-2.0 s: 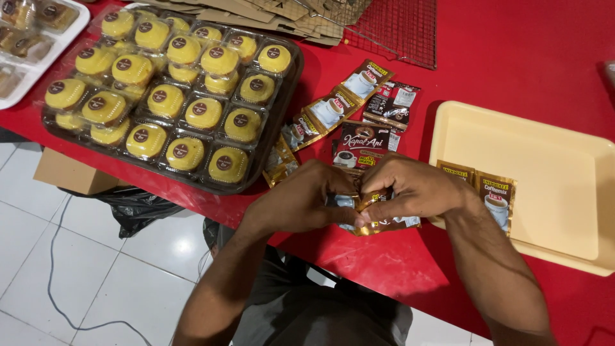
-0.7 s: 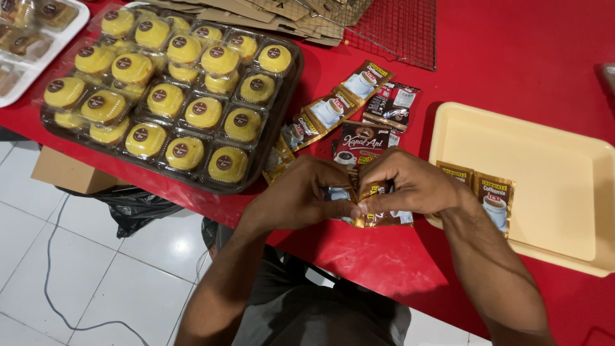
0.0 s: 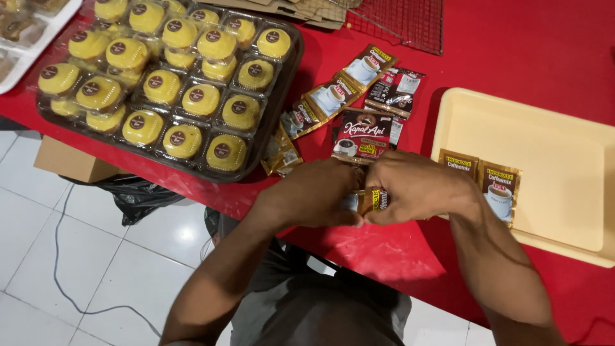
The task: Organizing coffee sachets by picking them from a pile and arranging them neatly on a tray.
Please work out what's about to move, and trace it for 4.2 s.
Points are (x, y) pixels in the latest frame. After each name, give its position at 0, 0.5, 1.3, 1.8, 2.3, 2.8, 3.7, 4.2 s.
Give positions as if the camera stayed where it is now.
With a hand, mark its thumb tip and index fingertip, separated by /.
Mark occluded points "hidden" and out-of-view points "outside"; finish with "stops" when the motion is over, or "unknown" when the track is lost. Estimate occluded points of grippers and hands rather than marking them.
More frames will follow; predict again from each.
gold Coffeemix sachet: (381, 200) (386, 190) (391, 142) (378, 155) (383, 205) (389, 210) (386, 138) (455, 154)
left hand: (364, 223)/(351, 206) (364, 211)/(350, 205) (365, 255)/(354, 220) (371, 175)/(358, 178) (371, 203)/(370, 191) (350, 213)/(332, 224) (323, 181)/(327, 186) (310, 173)/(313, 173)
right hand: (360, 222)/(380, 209) (358, 209)/(366, 213) (381, 120)/(372, 114) (367, 142)/(362, 135) (383, 166)/(390, 174) (416, 165)/(436, 188) (424, 155)/(408, 169) (437, 168)/(444, 181)

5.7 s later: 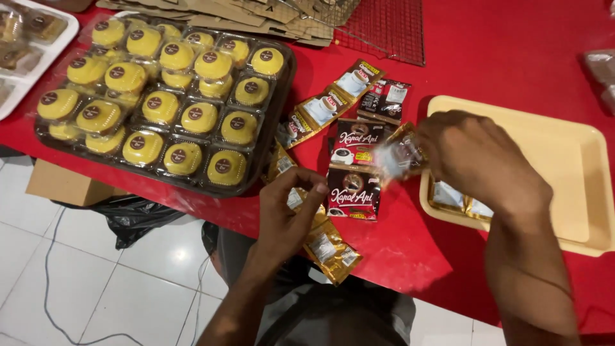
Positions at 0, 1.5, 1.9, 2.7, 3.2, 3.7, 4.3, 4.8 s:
gold Coffeemix sachet: (399, 155) (371, 179) (375, 173) (384, 194) (330, 147) (344, 153) (335, 151) (332, 159)
left hand: (324, 183)/(327, 187) (378, 176)/(380, 177) (377, 170)/(384, 171) (376, 176)/(374, 201) (309, 140)/(326, 160) (317, 144)/(332, 161) (312, 145)/(331, 160) (321, 123)/(320, 126)
right hand: (426, 178)/(408, 187) (387, 168)/(401, 174) (393, 153)/(398, 169) (376, 150)/(387, 172) (334, 153)/(342, 168) (353, 129)/(353, 157) (349, 144)/(353, 166) (357, 169)/(367, 174)

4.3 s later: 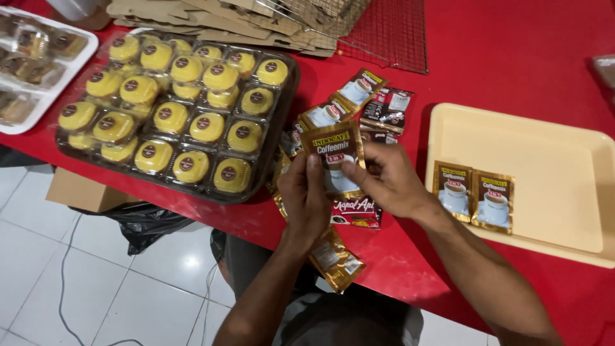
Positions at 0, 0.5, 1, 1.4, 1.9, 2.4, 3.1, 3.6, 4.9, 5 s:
gold Coffeemix sachet: (336, 160) (334, 168) (327, 148) (353, 142) (341, 138) (349, 144) (355, 163) (368, 162) (377, 169) (377, 170)
left hand: (314, 155)/(332, 169) (322, 133)/(321, 136) (291, 115)/(292, 117) (314, 140)/(320, 154) (303, 140)/(313, 154) (307, 141)/(310, 154) (338, 150)/(333, 155) (343, 130)/(356, 139) (364, 140)/(377, 143) (365, 139)/(378, 143)
right hand: (350, 153)/(354, 175) (358, 177)/(368, 183) (370, 166)/(365, 132) (373, 159)/(377, 125) (359, 177)/(349, 172) (367, 178)/(363, 178) (367, 172)/(356, 163) (391, 138)/(377, 159) (381, 145)/(380, 169) (385, 143)/(383, 170)

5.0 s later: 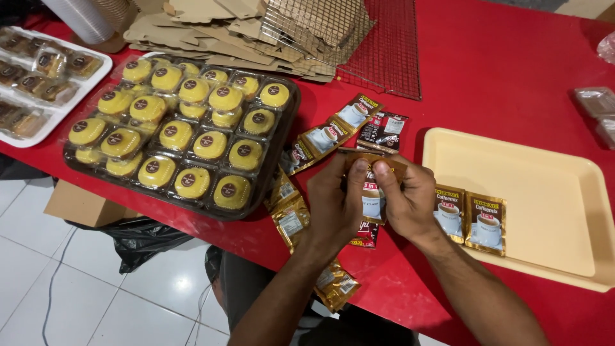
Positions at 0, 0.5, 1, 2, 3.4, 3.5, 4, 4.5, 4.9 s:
gold Coffeemix sachet: (372, 189) (374, 199) (382, 216) (390, 220) (393, 230) (410, 204) (383, 220) (390, 218) (375, 205)
left hand: (360, 159)/(372, 163) (369, 173)/(375, 173) (378, 201)/(373, 209) (362, 230)/(360, 233) (362, 249)/(353, 255) (348, 241)/(353, 248) (394, 225)/(387, 198) (403, 229)/(382, 250) (385, 217)/(380, 227)
right hand: (379, 163)/(377, 190) (391, 163)/(385, 187) (385, 177)/(389, 193) (396, 182)/(399, 194) (408, 192)/(404, 200) (421, 177)/(417, 191) (375, 194)/(383, 208) (389, 176)/(399, 193) (400, 164)/(409, 180)

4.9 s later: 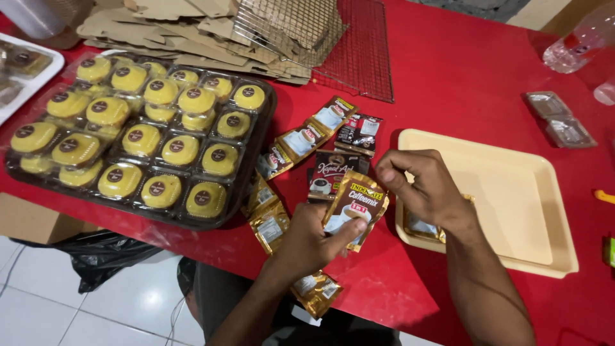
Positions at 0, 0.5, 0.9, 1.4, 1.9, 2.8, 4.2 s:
gold Coffeemix sachet: (356, 210) (380, 221) (355, 209) (356, 215) (332, 169) (312, 170) (326, 196)
left hand: (366, 222)/(361, 232) (379, 228)/(372, 252) (358, 215)/(352, 240) (368, 232)/(354, 243) (346, 186)/(350, 200) (291, 159)/(312, 141) (294, 158)/(341, 140)
right hand: (379, 168)/(388, 184) (376, 179)/(386, 202) (372, 172)/(382, 198) (370, 182)/(390, 206) (349, 179)/(353, 150) (325, 197)/(318, 161) (364, 215)/(388, 149)

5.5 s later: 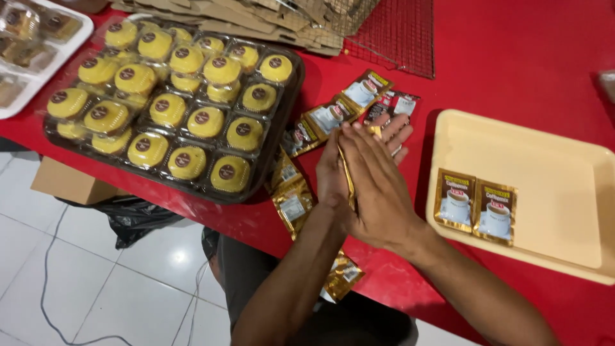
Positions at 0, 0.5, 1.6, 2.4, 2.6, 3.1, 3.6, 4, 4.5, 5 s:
gold Coffeemix sachet: (348, 173) (348, 173) (359, 159) (370, 162) (379, 162) (386, 169) (385, 171) (393, 177) (407, 195) (418, 192)
left hand: (325, 193)/(338, 135) (333, 124)/(388, 109) (330, 123)/(379, 109) (361, 142)/(384, 108) (365, 136)/(382, 135) (367, 138)/(380, 166) (370, 138)/(375, 164) (394, 181)/(375, 189) (395, 196)/(377, 207) (381, 191)/(370, 214)
right hand: (334, 198)/(358, 130) (327, 194)/(341, 133) (334, 207)/(361, 133) (387, 138)/(382, 164) (389, 133)/(386, 166) (404, 140)/(400, 180) (411, 137)/(400, 171) (401, 140)/(407, 158) (418, 149)/(419, 175) (435, 144)/(435, 170)

